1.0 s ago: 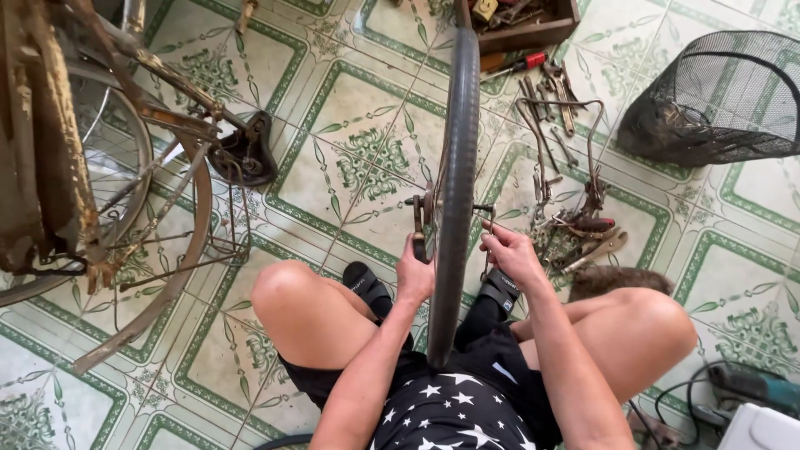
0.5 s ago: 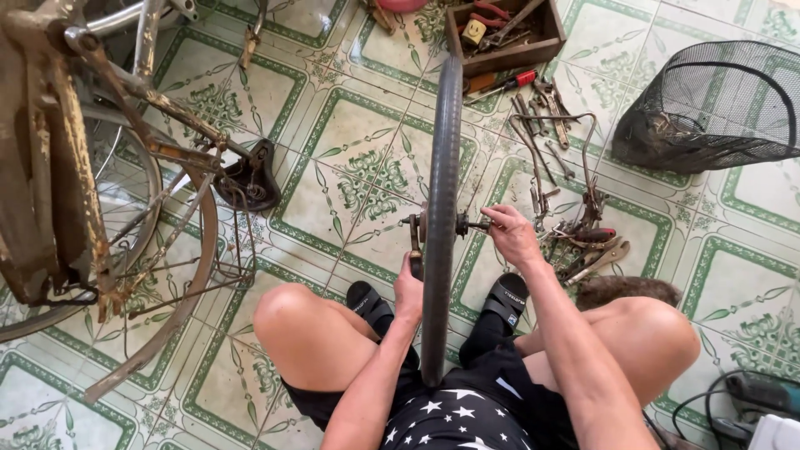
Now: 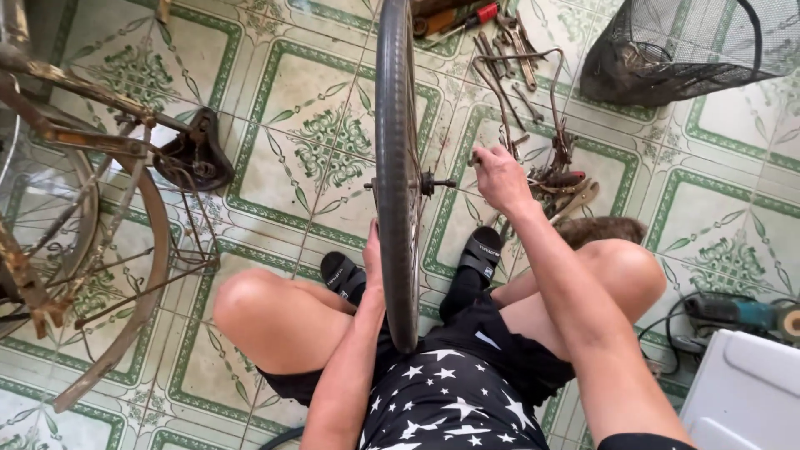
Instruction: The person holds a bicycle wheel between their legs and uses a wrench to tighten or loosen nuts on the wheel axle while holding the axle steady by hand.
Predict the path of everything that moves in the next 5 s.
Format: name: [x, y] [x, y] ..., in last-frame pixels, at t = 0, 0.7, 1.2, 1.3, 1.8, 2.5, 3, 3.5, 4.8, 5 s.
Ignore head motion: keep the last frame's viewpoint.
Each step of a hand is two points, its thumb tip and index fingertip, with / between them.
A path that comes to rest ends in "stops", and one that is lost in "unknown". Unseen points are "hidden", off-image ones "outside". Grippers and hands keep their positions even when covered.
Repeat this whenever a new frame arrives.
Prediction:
bicycle wheel with black tire: [398, 177] [397, 180] [392, 178] [393, 180] [394, 181] [397, 181] [393, 182] [388, 183] [386, 181] [379, 182]
silver combination wrench: [475, 160] [459, 238] [475, 228] [476, 229] [466, 217] [457, 211] [461, 172] [455, 157] [451, 218] [444, 212]
left hand: [396, 228]/[396, 224] [382, 221]/[396, 220] [390, 234]/[392, 234] [394, 234]/[395, 236] [386, 223]/[396, 217] [385, 228]/[394, 225] [394, 241]/[389, 251] [378, 227]/[386, 228] [390, 234]/[390, 231] [389, 235]/[388, 231]
right hand: [478, 166]/[472, 155] [457, 215]/[445, 216] [468, 206]/[452, 213] [473, 205]/[455, 212] [460, 208]/[459, 217] [453, 210]/[455, 196] [457, 177]/[453, 163] [461, 159]/[444, 145] [447, 208]/[444, 197] [444, 210]/[442, 195]

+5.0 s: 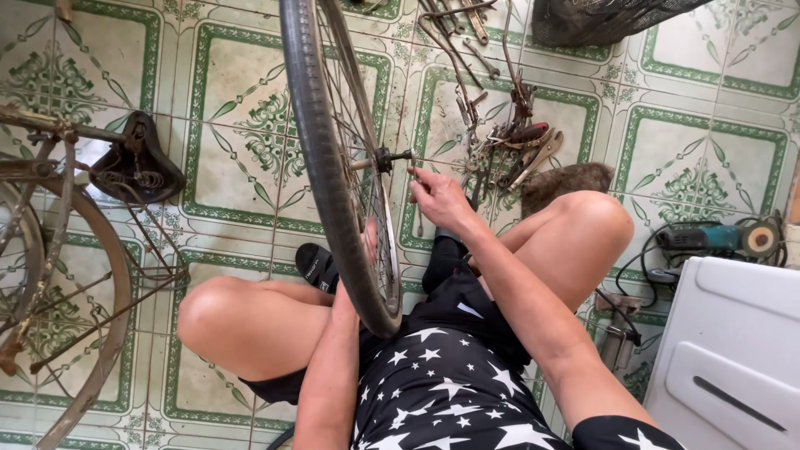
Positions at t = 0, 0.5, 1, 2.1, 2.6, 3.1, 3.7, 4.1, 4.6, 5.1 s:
bicycle wheel with black tire: [342, 162] [337, 160] [339, 164] [353, 162] [359, 161] [354, 167] [356, 156] [353, 166] [369, 160] [377, 160]
silver combination wrench: [414, 185] [420, 122] [429, 119] [440, 185] [432, 192] [419, 185] [423, 119] [443, 151] [442, 200] [438, 197]
left hand: [362, 216]/[360, 213] [361, 219]/[355, 212] [364, 219]/[353, 209] [352, 205]/[358, 194] [363, 209]/[364, 202] [375, 229]/[358, 213] [372, 219]/[365, 226] [347, 212]/[357, 210] [379, 211]/[358, 199] [382, 209]/[362, 201]
right hand: [413, 183]/[409, 167] [418, 138]/[411, 124] [436, 111]/[426, 98] [432, 177]/[434, 174] [420, 183]/[426, 182] [414, 185]/[412, 168] [429, 122]/[407, 115] [438, 157]/[444, 159] [429, 182]/[434, 190] [425, 180]/[425, 188]

